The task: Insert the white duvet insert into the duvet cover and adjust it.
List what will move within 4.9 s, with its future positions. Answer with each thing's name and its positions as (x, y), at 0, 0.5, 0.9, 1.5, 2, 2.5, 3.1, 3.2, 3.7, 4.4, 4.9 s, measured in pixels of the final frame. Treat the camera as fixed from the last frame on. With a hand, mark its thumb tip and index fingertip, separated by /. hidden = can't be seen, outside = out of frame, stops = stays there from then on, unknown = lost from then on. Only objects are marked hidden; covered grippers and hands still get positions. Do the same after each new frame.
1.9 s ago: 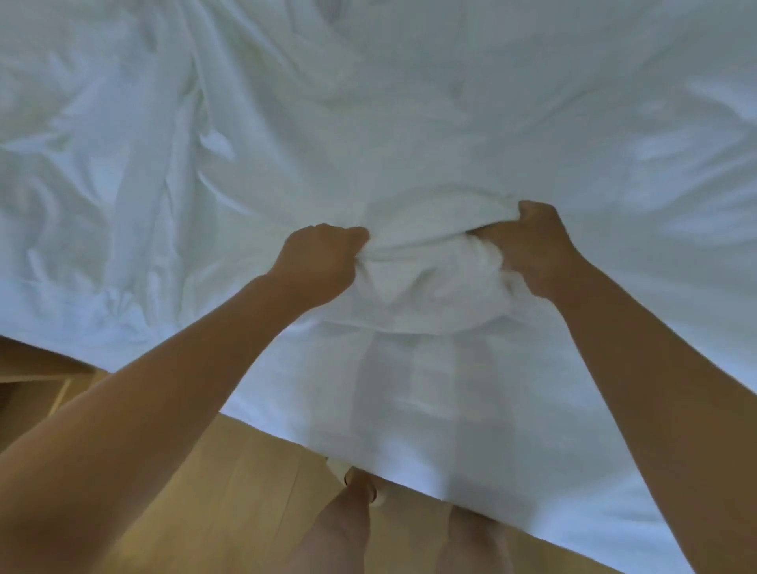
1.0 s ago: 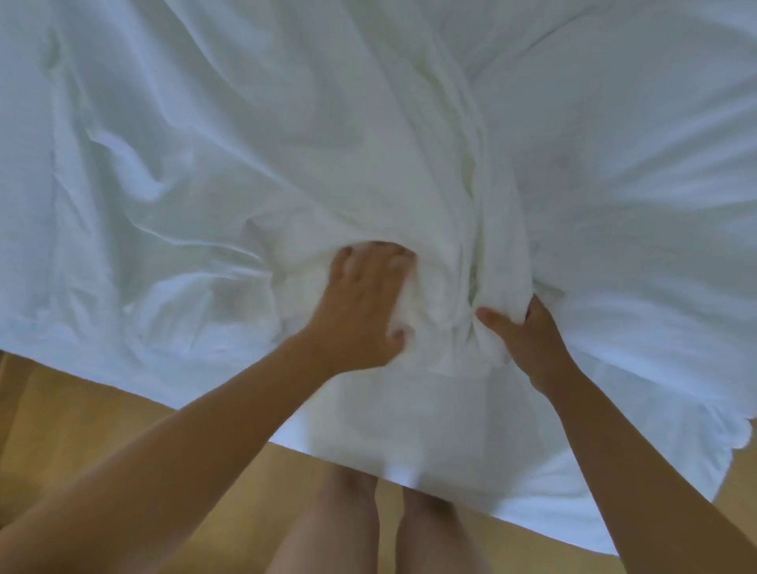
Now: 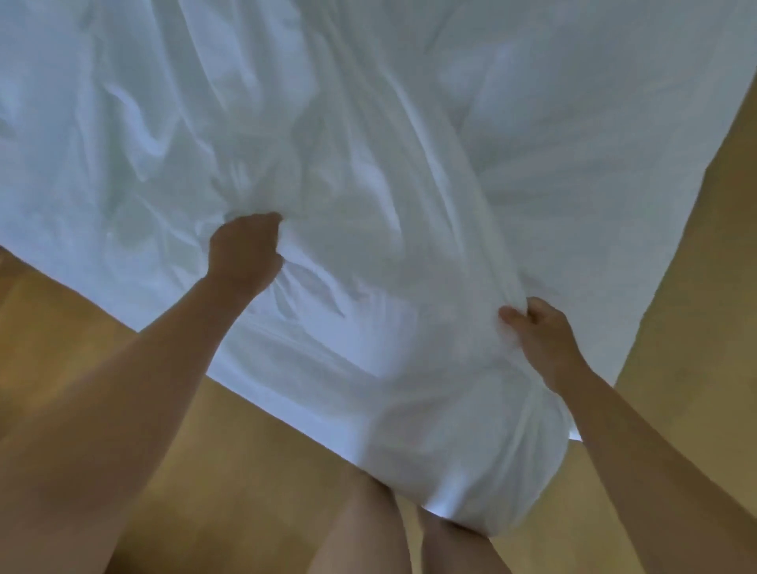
white duvet cover: (307, 189) (345, 222) (345, 222) (345, 222) (345, 222) (345, 222) (345, 222) (345, 222) (345, 222) (345, 222) outside
left hand: (269, 246)/(276, 224) (479, 367)/(451, 333) outside/(756, 385) outside outside outside outside outside outside outside outside
right hand: (499, 312)/(503, 325) (562, 354)/(551, 335) outside outside outside outside outside outside outside outside outside

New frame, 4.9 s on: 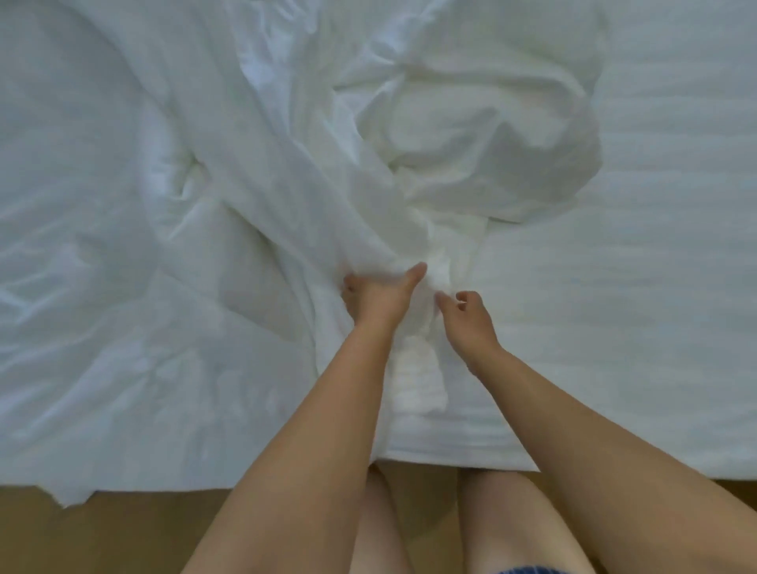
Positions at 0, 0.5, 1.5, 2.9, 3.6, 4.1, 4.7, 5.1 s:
white duvet cover: (367, 118) (376, 161) (381, 158) (377, 139) (382, 32) (395, 32) (390, 63) (637, 131)
left hand: (421, 262)/(362, 278) (375, 265)/(344, 268) (379, 268)/(365, 262) (294, 235)/(287, 248) (479, 172)/(505, 87) (484, 192)/(495, 175) (502, 227)/(488, 229) outside
right hand: (436, 289)/(450, 296) (399, 235)/(409, 239) (385, 256)/(399, 287) (312, 298)/(317, 271) (576, 86)/(534, 125) (581, 141)/(573, 146) (538, 186)/(530, 167) outside

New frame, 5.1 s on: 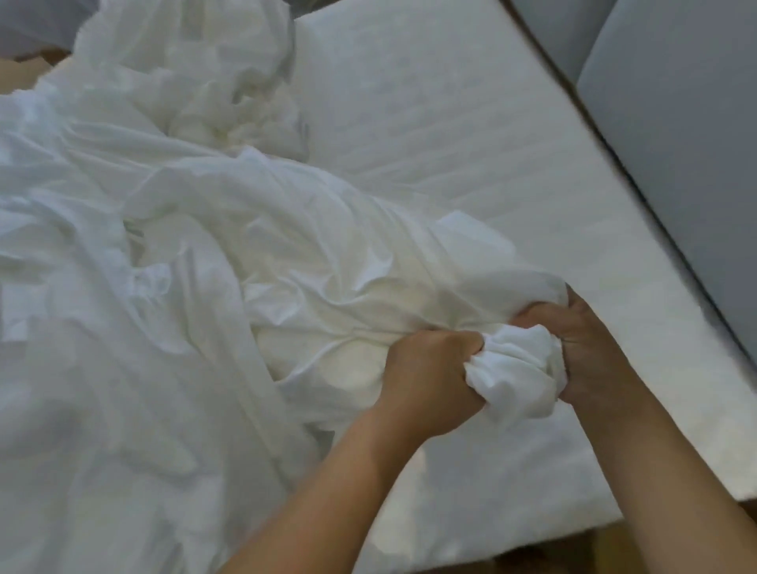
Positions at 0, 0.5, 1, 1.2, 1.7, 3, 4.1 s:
white duvet cover: (272, 249) (476, 299) (394, 316) (345, 319) (290, 347) (355, 344) (301, 386)
left hand: (485, 373)/(458, 375) (630, 437)/(624, 413) (408, 437)/(386, 404) (331, 448)/(225, 453) (347, 436)/(331, 404) (331, 423)/(309, 415) (292, 505)/(268, 507)
right hand: (514, 324)/(502, 301) (645, 396)/(664, 382) (468, 395)/(465, 343) (361, 427)/(363, 367) (297, 431)/(296, 378) (393, 386)/(385, 379) (346, 452)/(326, 440)

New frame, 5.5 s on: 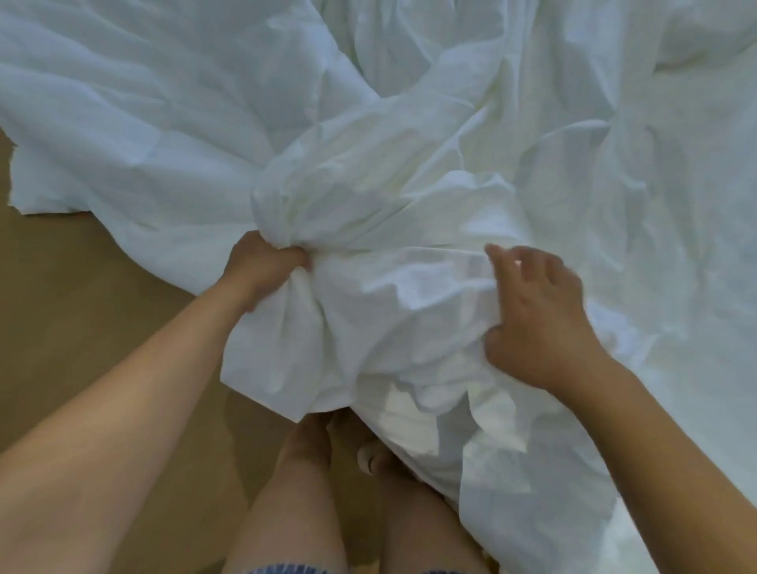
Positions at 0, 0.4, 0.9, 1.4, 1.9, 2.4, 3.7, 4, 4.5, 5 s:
white duvet cover: (509, 225) (417, 167) (348, 124) (301, 67) (319, 70) (281, 63) outside outside outside (390, 29)
left hand: (310, 258)/(302, 246) (262, 199)/(259, 207) (171, 156)/(150, 162) (138, 118)/(129, 143) (180, 86)/(166, 106) (125, 119)/(146, 112) outside outside (190, 33)/(204, 64) (217, 82)/(206, 85)
right hand: (481, 328)/(489, 253) (340, 257)/(358, 238) (324, 251)/(347, 169) (281, 131)/(277, 130) (295, 110)/(299, 30) (222, 177)/(225, 150) (495, 20)/(501, 16) (475, 0)/outside outside (361, 28)/(364, 42)

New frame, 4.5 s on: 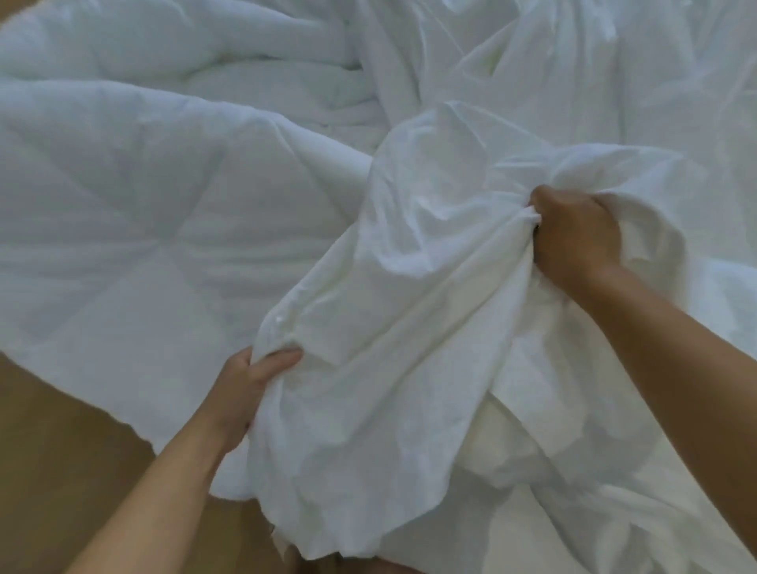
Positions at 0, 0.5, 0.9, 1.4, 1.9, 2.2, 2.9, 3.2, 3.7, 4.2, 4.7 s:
white duvet cover: (520, 249) (514, 287) (478, 293) (427, 299) (413, 309) (392, 299) (548, 123) (445, 161) (459, 166) (504, 185) (457, 180)
white quilted duvet insert: (166, 237) (166, 237) (166, 237) (166, 237) (166, 237) (178, 272) (146, 4) (114, 97) (114, 37) outside outside
left hand: (305, 363)/(305, 353) (316, 359)/(303, 360) (299, 381)/(315, 366) (292, 419)/(301, 432) (272, 412)/(295, 414) (230, 379)/(240, 384) (364, 87)/(378, 86) (304, 141)/(303, 137) (331, 219)/(330, 208) (338, 208)/(364, 203) (270, 133)/(299, 132)
right hand: (546, 218)/(542, 215) (477, 289)/(475, 291) (394, 394)/(359, 334) (392, 388)/(368, 359) (371, 378)/(350, 371) (354, 368)/(337, 363) (411, 216)/(408, 196) (323, 241)/(322, 218) (332, 242)/(335, 245) (379, 248)/(388, 243) (396, 234)/(389, 243)

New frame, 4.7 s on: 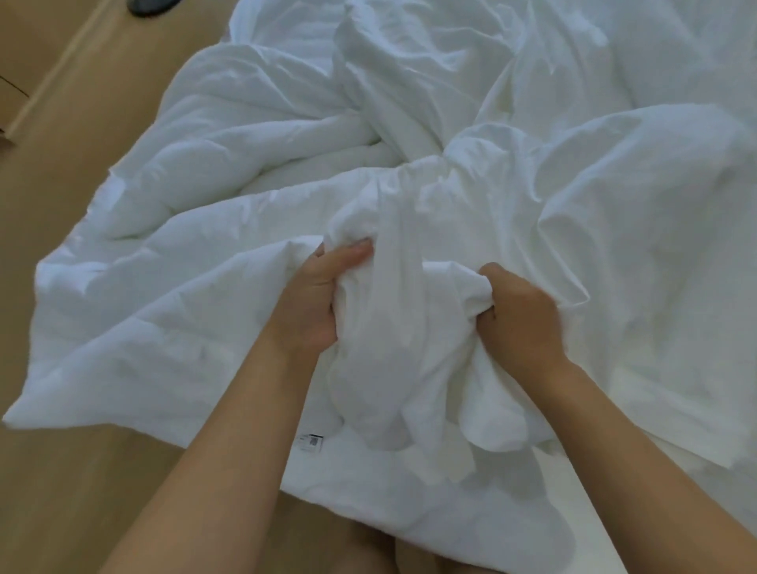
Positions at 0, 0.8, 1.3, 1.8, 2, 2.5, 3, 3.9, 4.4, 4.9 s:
white duvet cover: (544, 237) (516, 247) (515, 241) (493, 221) (514, 194) (564, 216) (498, 242) (494, 284) (415, 277) (377, 260)
white quilted duvet insert: (201, 260) (201, 260) (201, 260) (201, 260) (57, 231) (146, 276) (139, 339) (181, 370) (138, 410) (57, 353)
left hand: (377, 248)/(396, 239) (321, 261)/(343, 262) (340, 300)/(351, 310) (326, 231)/(336, 231) (250, 181)/(260, 193) (310, 302)/(337, 283) (303, 324)/(327, 315) (324, 397)/(323, 389) (317, 355)/(306, 331) (173, 337)/(170, 351)
right hand: (486, 290)/(484, 300) (434, 319)/(448, 287) (358, 327)/(391, 290) (406, 222)/(417, 254) (560, 132)/(583, 179) (534, 249)/(534, 207) (363, 275)/(403, 286) (402, 367)/(384, 320) (342, 248)/(354, 268) (389, 187)/(414, 220)

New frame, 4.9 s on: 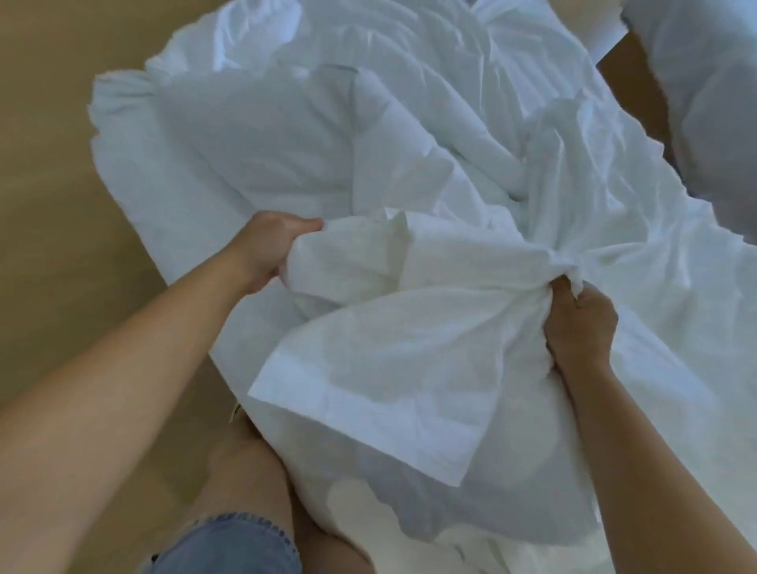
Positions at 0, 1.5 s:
white quilted duvet insert: (272, 166) (258, 106)
left hand: (325, 220)/(321, 231) (411, 260)/(422, 271)
right hand: (561, 273)/(564, 312) (393, 338)/(412, 324)

